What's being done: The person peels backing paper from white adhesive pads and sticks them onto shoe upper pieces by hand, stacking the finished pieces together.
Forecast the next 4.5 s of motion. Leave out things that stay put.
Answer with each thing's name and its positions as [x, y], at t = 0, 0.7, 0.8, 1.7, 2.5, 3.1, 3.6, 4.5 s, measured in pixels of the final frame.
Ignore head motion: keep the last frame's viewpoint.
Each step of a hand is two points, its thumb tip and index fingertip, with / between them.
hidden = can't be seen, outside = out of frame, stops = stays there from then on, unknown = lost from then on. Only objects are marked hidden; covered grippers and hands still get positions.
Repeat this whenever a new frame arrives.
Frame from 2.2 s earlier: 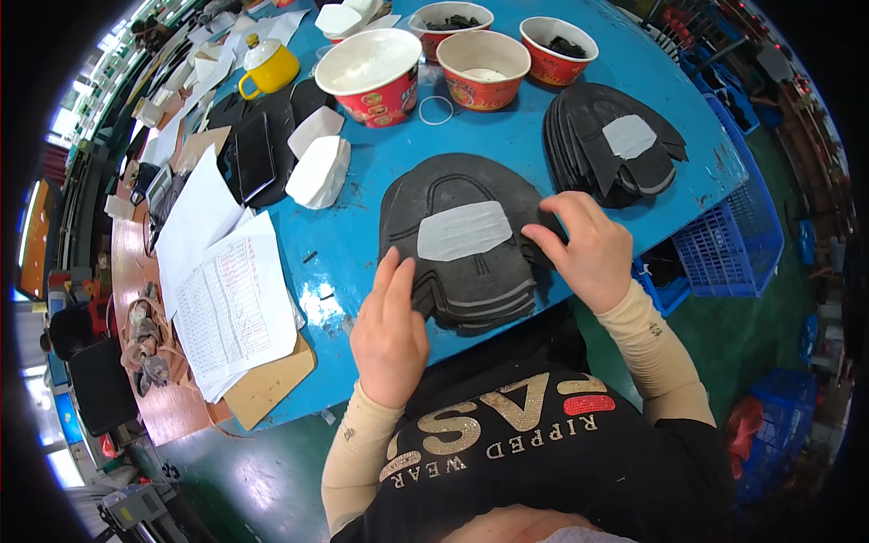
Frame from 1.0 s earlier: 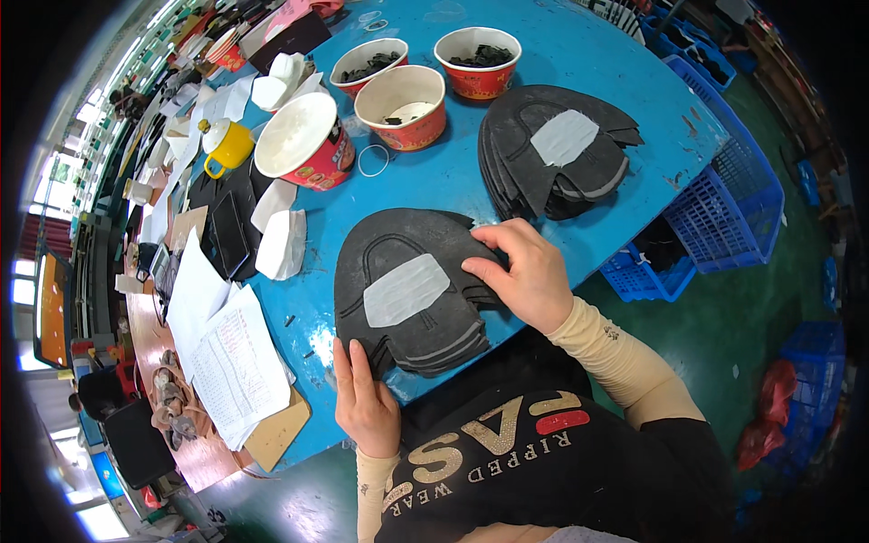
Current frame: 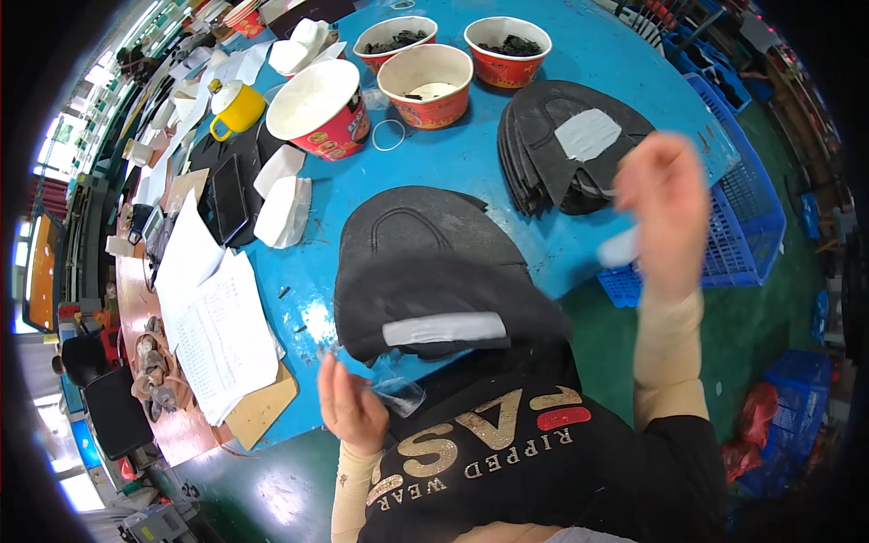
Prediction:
black shoe upper with white pad: [445, 310] [492, 282] [490, 281] [618, 146] [586, 133] stops
white adhesive pad: [619, 248] hidden hidden [681, 123] [463, 226] [427, 194] [441, 218] [417, 303]
clear backing film: [396, 395] [427, 367] [430, 356] [456, 357] hidden hidden hidden hidden
left hand: [353, 382]/[342, 361] [383, 332]/[404, 298] [394, 307]/[413, 277] [441, 341]/[435, 307] [455, 270]/[421, 234] [313, 139]/[308, 124] [354, 137]/[348, 101] [412, 322]/[405, 289]
right hand: [627, 162]/[625, 155] [519, 300]/[551, 221] [514, 302]/[548, 222] [611, 71]/[600, 73] [441, 127]/[417, 140] [450, 163]/[438, 160] [479, 179]/[470, 176] [425, 303]/[422, 273]

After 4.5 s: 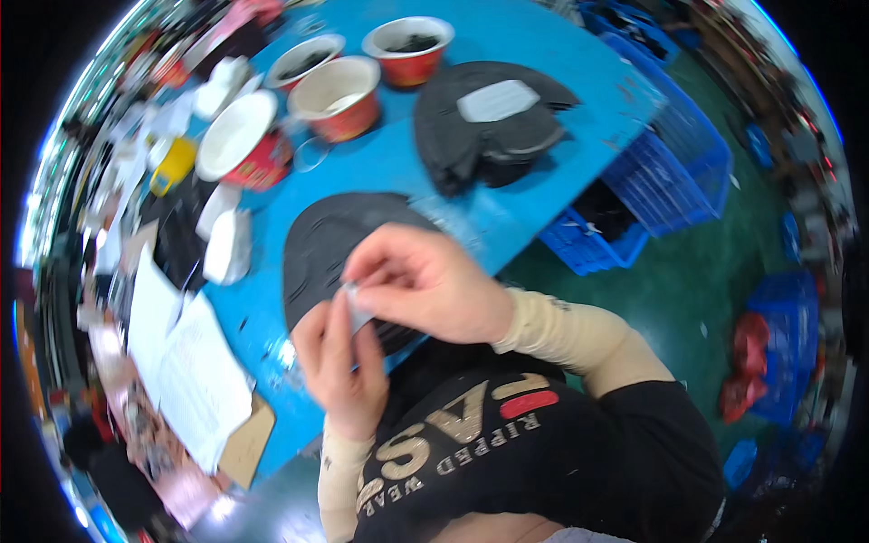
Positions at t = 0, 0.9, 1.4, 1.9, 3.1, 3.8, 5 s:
white adhesive pad: [356, 305] [357, 306] [354, 324] [361, 336] [358, 302] [335, 308] [342, 329]
left hand: [359, 327]/[341, 295] [362, 328]/[344, 312] [349, 331]/[333, 316] [323, 338]/[318, 322] [338, 326]/[342, 315] [351, 338]/[341, 325] [320, 347]/[325, 333]
right hand: [361, 303]/[353, 275] [371, 309]/[352, 279] [367, 314]/[346, 291] [356, 336]/[346, 305] [365, 319]/[355, 278] [349, 321]/[351, 309] [351, 301]/[347, 299]

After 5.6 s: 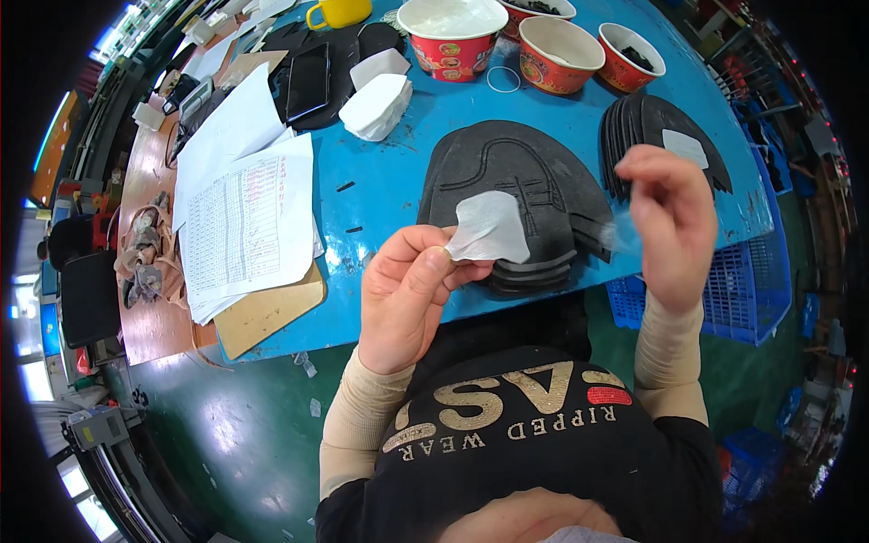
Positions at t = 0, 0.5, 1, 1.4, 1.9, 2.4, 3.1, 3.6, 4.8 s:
white adhesive pad: [489, 228] [520, 263] [512, 257] [520, 273] [514, 169] [523, 193] [518, 195] [687, 149] [687, 149]
clear backing film: [618, 236] [612, 237] [605, 238] [600, 239] hidden hidden hidden hidden hidden
left hand: [432, 251]/[450, 242] [486, 247]/[480, 203] [494, 236]/[495, 228] [497, 240]/[496, 235] [495, 207]/[466, 155] [496, 201]/[501, 154] [523, 284]/[498, 186] [512, 290]/[510, 204] [473, 287]/[415, 212]
right hand: [636, 214]/[636, 185] [532, 240]/[520, 232] [532, 250]/[526, 217] [585, 172]/[582, 171] [568, 157]/[571, 153] [561, 188]/[571, 187] [550, 234]/[558, 187] [536, 205]/[553, 171] [680, 82]/[672, 55]

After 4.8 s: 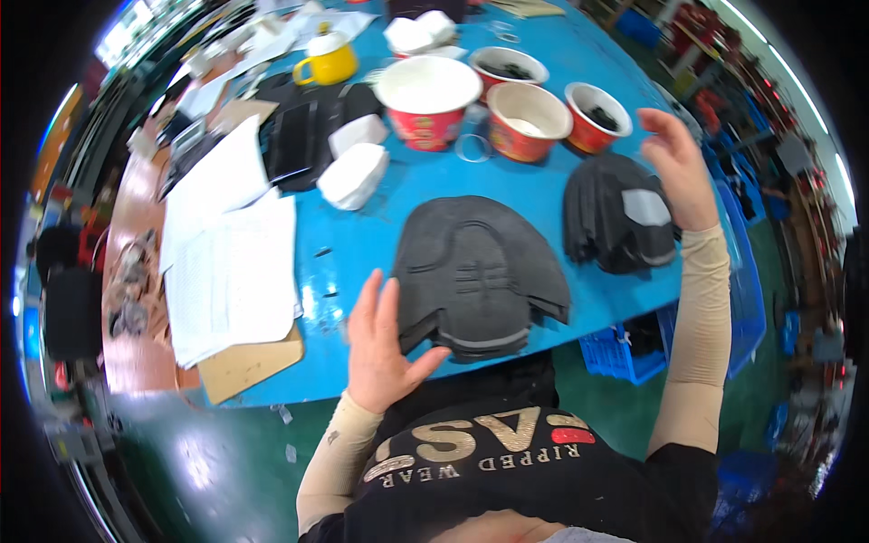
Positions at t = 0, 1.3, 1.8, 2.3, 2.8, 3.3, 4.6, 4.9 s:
white adhesive pad: hidden [363, 165] [457, 304] [445, 325] [438, 303] [451, 304] [442, 308] [431, 323]
left hand: [439, 349]/[386, 282] [356, 175]/[347, 173] [418, 308]/[419, 298] [459, 367]/[436, 319] [432, 311]/[434, 289] [437, 328]/[440, 305] [429, 318]/[434, 311] [409, 310]/[416, 306]
right hand: [640, 141]/[633, 114] [544, 175]/[529, 166] [499, 298]/[485, 279] [445, 350]/[443, 338] [466, 308]/[456, 300] [459, 313]/[462, 309] [454, 325]/[451, 319] [476, 316]/[465, 289]

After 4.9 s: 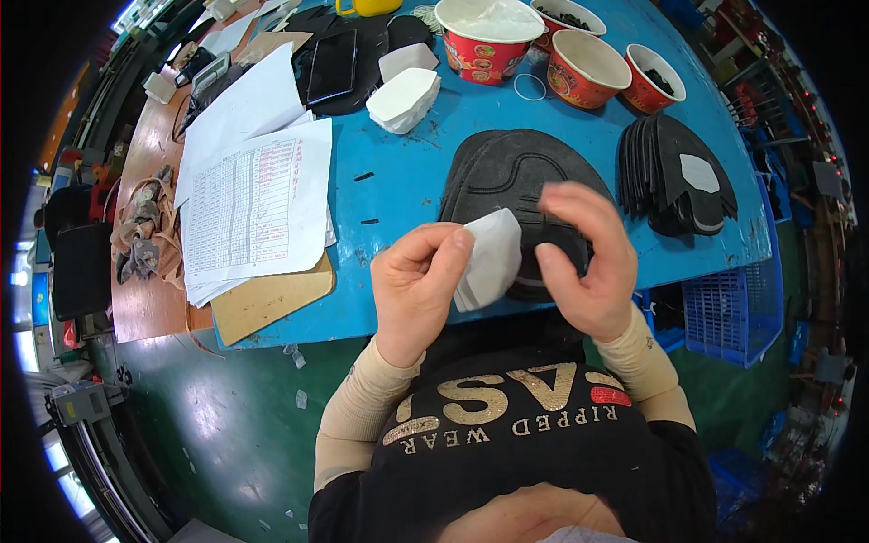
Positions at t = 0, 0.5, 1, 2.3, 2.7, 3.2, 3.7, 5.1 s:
black shoe upper: [532, 198] [532, 198] [532, 198] [532, 198] [532, 198] [568, 206] [547, 215] [702, 172]
white adhesive pad: [489, 255] [551, 309] [536, 204] [529, 210] [529, 210] [547, 219] [534, 224] [706, 171]
white adhesive pad: hidden [446, 265] [433, 281] [457, 299] [458, 311] [495, 322] [514, 312] [540, 205]
left hand: [465, 239]/[472, 236] [405, 233]/[412, 229] [397, 244]/[399, 237] [434, 267]/[443, 263] [432, 276]/[444, 273] [469, 288]/[478, 284] [490, 281]/[499, 279] [428, 227]/[421, 184]
right hand: [540, 252]/[536, 219] [594, 340]/[610, 332] [567, 188]/[572, 189] [486, 304]/[477, 208] [546, 234]/[570, 173] [620, 201]/[633, 192] [585, 217]/[604, 204] [578, 201]/[585, 175]

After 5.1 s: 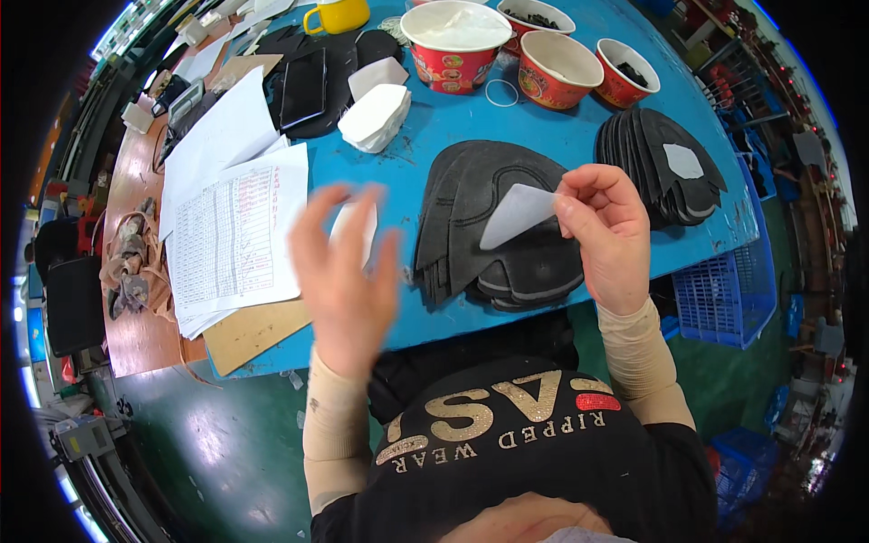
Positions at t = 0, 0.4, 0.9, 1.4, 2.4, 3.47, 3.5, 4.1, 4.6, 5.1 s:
white adhesive pad: [519, 214] [542, 231] [537, 228] [537, 239] [515, 245] [557, 241] [565, 233] [523, 254] [530, 227] [524, 222]
clear backing film: hidden hidden hidden hidden hidden [408, 238] [399, 240] [504, 318] hidden hidden
left hand: [407, 247]/[396, 205] [521, 271]/[538, 232] [528, 273]/[543, 231] [529, 275]/[533, 231] [497, 267]/[503, 253] [369, 228]/[375, 230] [348, 231]/[352, 232] [491, 254]/[508, 235] [496, 228]/[496, 196] [492, 217]/[499, 190]
right hand: [557, 207]/[562, 180] [548, 259]/[562, 221] [551, 253]/[565, 223] [550, 248]/[555, 221] [522, 261]/[546, 244] [585, 228]/[579, 227] [593, 224]/[586, 222] [573, 237]/[580, 207] [557, 209]/[566, 207] [550, 207]/[562, 199]

